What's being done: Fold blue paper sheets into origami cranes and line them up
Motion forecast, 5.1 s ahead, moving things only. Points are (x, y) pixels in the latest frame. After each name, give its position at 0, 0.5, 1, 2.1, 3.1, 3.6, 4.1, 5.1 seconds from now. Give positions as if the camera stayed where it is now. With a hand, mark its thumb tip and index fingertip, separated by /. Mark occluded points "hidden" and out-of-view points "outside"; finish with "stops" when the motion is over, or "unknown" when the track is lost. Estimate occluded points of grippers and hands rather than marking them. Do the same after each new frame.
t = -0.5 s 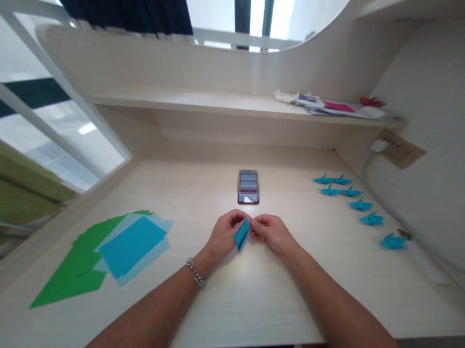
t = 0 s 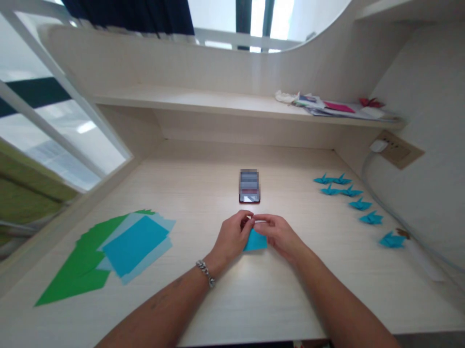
folded blue origami paper: (256, 242) (255, 228) (251, 222) (247, 237) (246, 238) (245, 237) (246, 237) (249, 232)
left hand: (254, 221)/(256, 218) (252, 225)/(251, 220) (249, 219)/(247, 216) (245, 227)/(248, 226) (252, 226)/(250, 221) (251, 227)/(250, 220) (251, 225)/(250, 220) (254, 223)/(254, 225)
right hand: (255, 227)/(251, 220) (258, 223)/(259, 222) (254, 220)/(253, 216) (261, 219)/(257, 221) (252, 229)/(255, 227) (252, 230)/(253, 228) (253, 230)/(254, 228) (254, 226)/(256, 225)

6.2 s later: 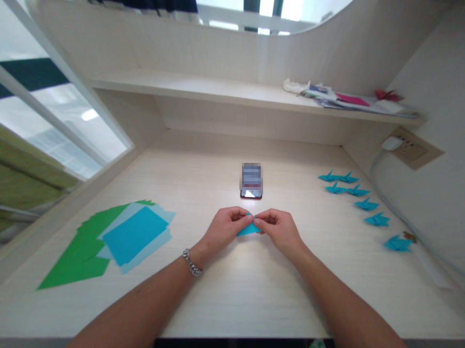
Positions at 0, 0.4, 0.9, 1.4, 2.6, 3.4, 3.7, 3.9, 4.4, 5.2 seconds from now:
folded blue origami paper: (249, 228) (248, 225) (247, 220) (247, 221) (249, 223) (247, 225) (248, 222) (247, 218) (248, 221) (248, 225)
right hand: (254, 222)/(254, 221) (255, 219)/(254, 220) (256, 220)/(254, 219) (257, 219)/(254, 221) (257, 218)/(255, 225) (255, 223)/(256, 231) (259, 220)/(257, 224) (264, 214)/(261, 216) (258, 221)/(259, 225) (257, 222)/(259, 226)

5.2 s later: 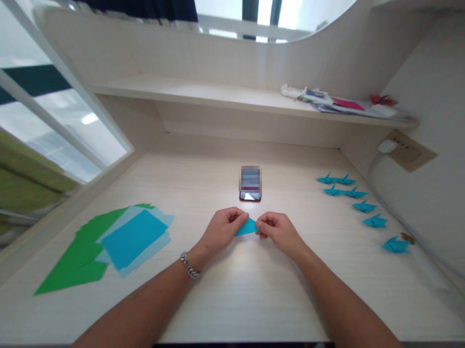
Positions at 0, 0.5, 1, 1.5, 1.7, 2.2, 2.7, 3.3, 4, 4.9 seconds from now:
folded blue origami paper: (247, 227) (250, 232) (239, 216) (247, 225) (239, 215) (245, 242) (252, 240) (252, 230) (253, 221) (259, 216)
left hand: (249, 215)/(249, 224) (254, 222)/(252, 228) (241, 209)/(240, 213) (248, 217)/(247, 220) (240, 207)/(239, 211) (250, 230)/(253, 234) (242, 232)/(246, 234) (245, 221)/(247, 225) (256, 232)/(257, 214) (251, 214)/(252, 210)
right hand: (256, 224)/(257, 229) (255, 226)/(254, 231) (266, 224)/(264, 227) (260, 228)/(257, 230) (264, 220)/(263, 223) (256, 231)/(256, 234) (263, 230)/(263, 234) (265, 222)/(265, 225) (263, 214)/(261, 214) (263, 221)/(256, 219)

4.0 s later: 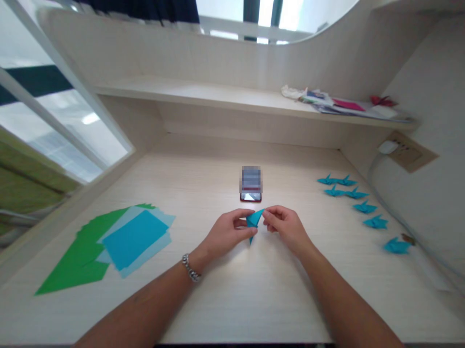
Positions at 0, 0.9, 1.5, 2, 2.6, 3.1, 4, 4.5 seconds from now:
left hand: (257, 232)/(257, 215) (251, 214)/(252, 211) (253, 218)/(256, 215) stops
right hand: (263, 214)/(262, 215) (264, 222)/(257, 220) (261, 224)/(256, 214) (263, 225)/(257, 215) (258, 224)/(258, 215) (258, 224)/(258, 219) (258, 223)/(259, 222) (257, 228)/(257, 225)

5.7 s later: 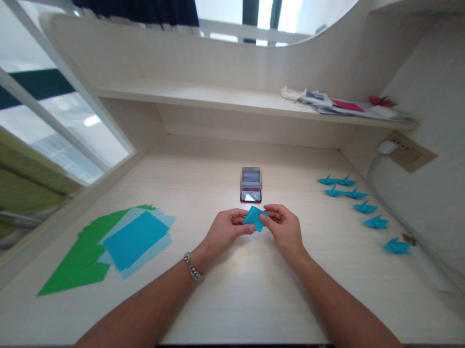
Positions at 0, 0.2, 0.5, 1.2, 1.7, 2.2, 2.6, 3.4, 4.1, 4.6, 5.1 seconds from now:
folded blue origami paper: (255, 217) (256, 217) (257, 221) (255, 221) (254, 223) (259, 229) (256, 228) (256, 226) (258, 225) (258, 223) (256, 228)
right hand: (261, 217)/(264, 208) (261, 215)/(264, 209) (259, 218)/(263, 209) (261, 219)/(262, 209) (259, 221)/(261, 210) (266, 212)/(266, 208) (258, 220)/(257, 221) (259, 217)/(258, 211) (262, 215)/(261, 212) (264, 213)/(262, 210) (259, 217)/(258, 214)

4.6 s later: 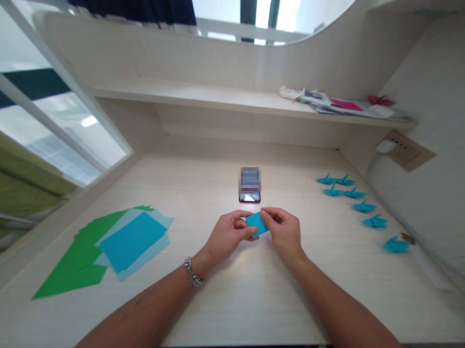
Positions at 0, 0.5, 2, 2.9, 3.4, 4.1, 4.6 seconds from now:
folded blue origami paper: (257, 223) (255, 228) (249, 223) (246, 218) (247, 219) (249, 218) (255, 219)
left hand: (261, 231)/(257, 219) (258, 229)/(256, 223) (249, 215)/(249, 216) (244, 210)/(242, 211) (245, 211)/(244, 213) (251, 218)/(251, 214) (260, 234)/(255, 227)
right hand: (263, 214)/(261, 211) (258, 217)/(257, 214) (255, 219)/(255, 222) (245, 226)/(250, 234) (252, 218)/(254, 226) (255, 216)/(257, 221) (257, 214)/(257, 218)

